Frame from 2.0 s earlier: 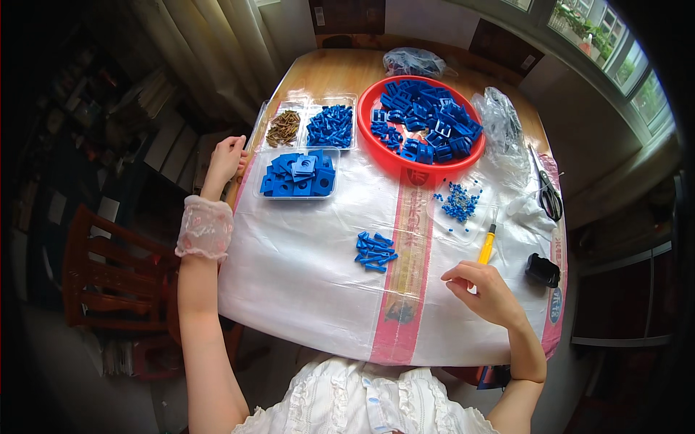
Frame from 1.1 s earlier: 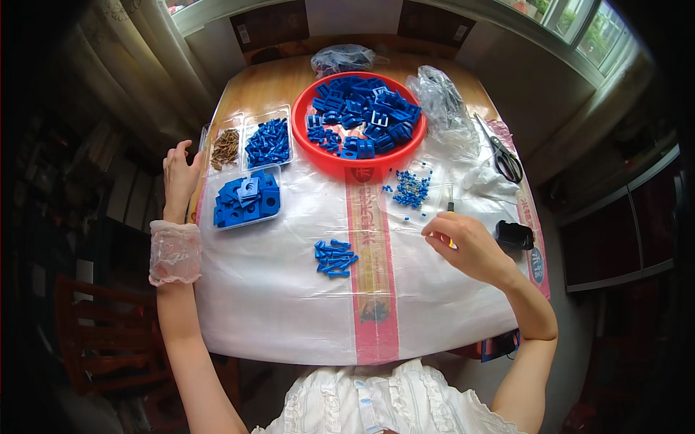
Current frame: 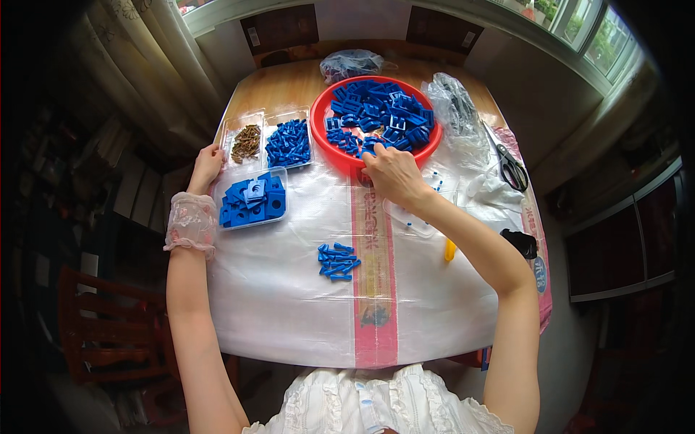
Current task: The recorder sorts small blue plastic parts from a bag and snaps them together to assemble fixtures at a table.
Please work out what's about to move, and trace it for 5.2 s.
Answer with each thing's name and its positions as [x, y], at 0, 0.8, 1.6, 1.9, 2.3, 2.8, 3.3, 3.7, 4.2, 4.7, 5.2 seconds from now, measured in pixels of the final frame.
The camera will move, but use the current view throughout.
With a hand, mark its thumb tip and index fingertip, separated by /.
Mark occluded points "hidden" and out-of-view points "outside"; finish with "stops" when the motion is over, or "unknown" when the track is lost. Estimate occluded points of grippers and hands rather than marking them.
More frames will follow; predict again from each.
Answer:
clear tray of tiny blue parts: [416, 197] [416, 197] [416, 197] [416, 197] [408, 199] [383, 194] [389, 198] [402, 194] [415, 184] stops
left hand: [220, 152]/[225, 154] [238, 149]/[238, 135] [218, 231]/[186, 204] [220, 231]/[193, 201] [230, 228]/[200, 202] [232, 229]/[206, 200] [330, 243]/[328, 224] [360, 210]/[361, 191] [364, 215]/[368, 193] [327, 245]/[328, 227] [332, 278]/[328, 239]
right hand: [368, 170]/[373, 162] [444, 209]/[445, 205] [446, 241]/[441, 235] [441, 241]/[439, 239] [419, 239]/[422, 239] [377, 231]/[375, 227] [385, 237]/[383, 234] [392, 230]/[389, 227] [407, 222]/[402, 217] [396, 228]/[397, 224] [349, 279]/[338, 236]

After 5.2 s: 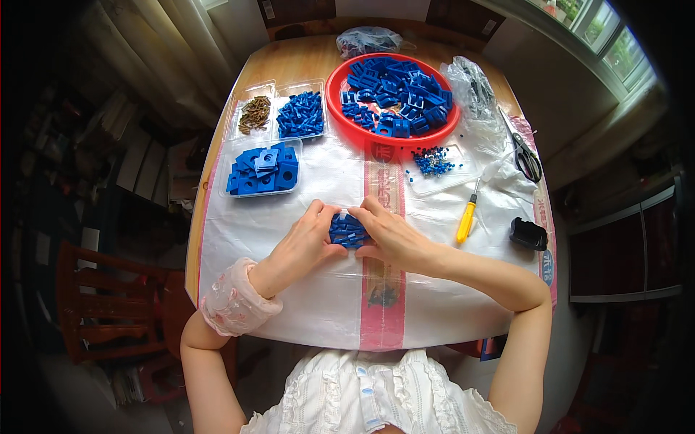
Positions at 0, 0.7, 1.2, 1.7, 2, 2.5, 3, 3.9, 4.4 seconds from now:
clear box of blue square plates: [264, 170] [264, 170] [264, 170] [264, 170] [264, 170] [267, 157] [273, 153] [273, 153] [275, 147]
bunch of blue pegs: [347, 230] [374, 208] stops
left hand: [342, 254]/[340, 214] [365, 230]/[366, 187] [369, 248]/[381, 234] [274, 174]/[273, 169] [223, 176]/[224, 173] [229, 164]/[235, 162] [208, 137]/[207, 144] [229, 117]/[222, 112] [259, 172]/[254, 167]
right hand: [360, 256]/[351, 211] [388, 226]/[384, 196] [387, 209]/[383, 197] [430, 249]/[425, 240] [439, 247]/[434, 241] [436, 252]/[429, 246] [433, 258]/[426, 250] [435, 254]/[429, 248] [433, 261]/[428, 253]

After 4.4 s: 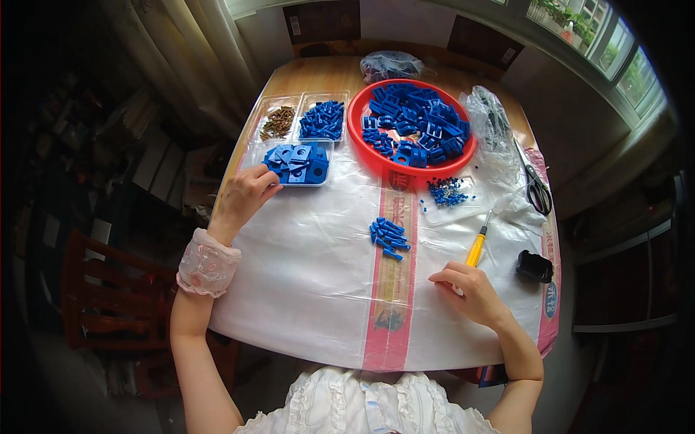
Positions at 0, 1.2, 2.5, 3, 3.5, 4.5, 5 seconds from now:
blue plastic housing: hidden hidden hidden [424, 157] [424, 157] [430, 162] [375, 253]
left hand: [278, 188]/[273, 183] [353, 371]/[333, 322] [363, 264]/[371, 239] [365, 268]/[375, 252] [378, 231]/[383, 224] [418, 156]/[424, 154] [366, 247]/[388, 237]
right hand: [441, 288]/[436, 281] [439, 284]/[436, 278] [501, 230]/[502, 229] [491, 238]/[494, 236] [488, 241]/[490, 238] [478, 248]/[479, 246] [495, 237]/[496, 235]

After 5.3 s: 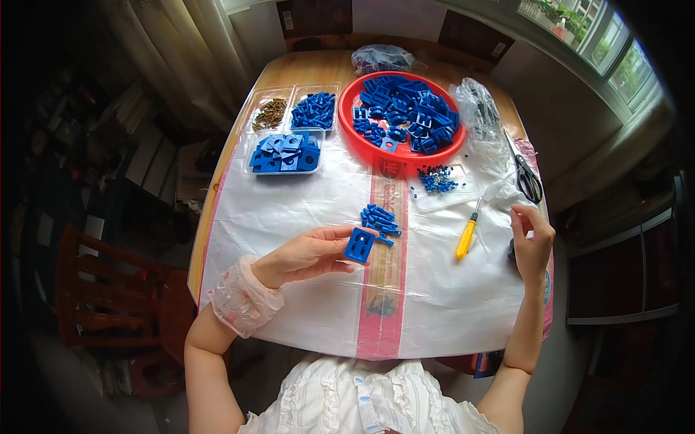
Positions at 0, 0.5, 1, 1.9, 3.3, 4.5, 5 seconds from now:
blue plastic housing: [361, 245] [362, 254] [359, 255] [350, 248] [366, 237] [345, 249] [333, 232]
left hand: [351, 238]/[373, 233] [355, 247]/[374, 242] [354, 249]/[374, 244] [350, 258]/[360, 213] [356, 249]/[353, 216] [345, 249]/[346, 239] [336, 242]/[336, 225]
right hand: [513, 213]/[513, 209] [517, 214]/[516, 210] [519, 218]/[520, 214] [394, 230]/[398, 226] [368, 255]/[376, 230] [404, 129]/[401, 122] [393, 125]/[390, 114]

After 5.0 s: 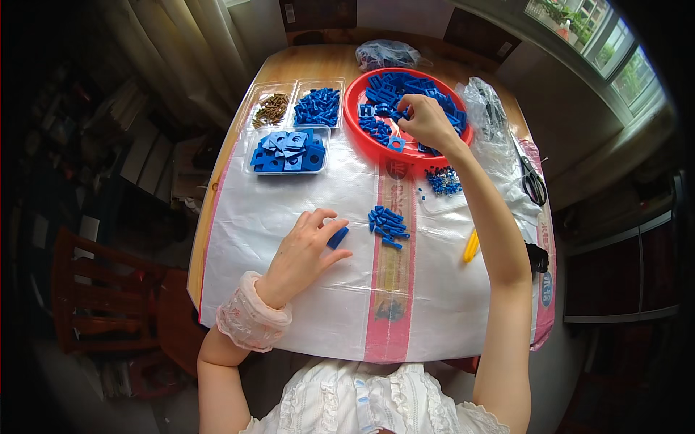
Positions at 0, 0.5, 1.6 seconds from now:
blue plastic housing: [338, 237] [323, 213] [331, 213]
blue plastic housing: [400, 112] [339, 209] [342, 208]
left hand: [340, 245]/[340, 228] [331, 224]/[329, 196] [339, 230]/[354, 216]
right hand: [397, 124]/[394, 112] [340, 185]/[341, 185] [407, 139]/[407, 128]

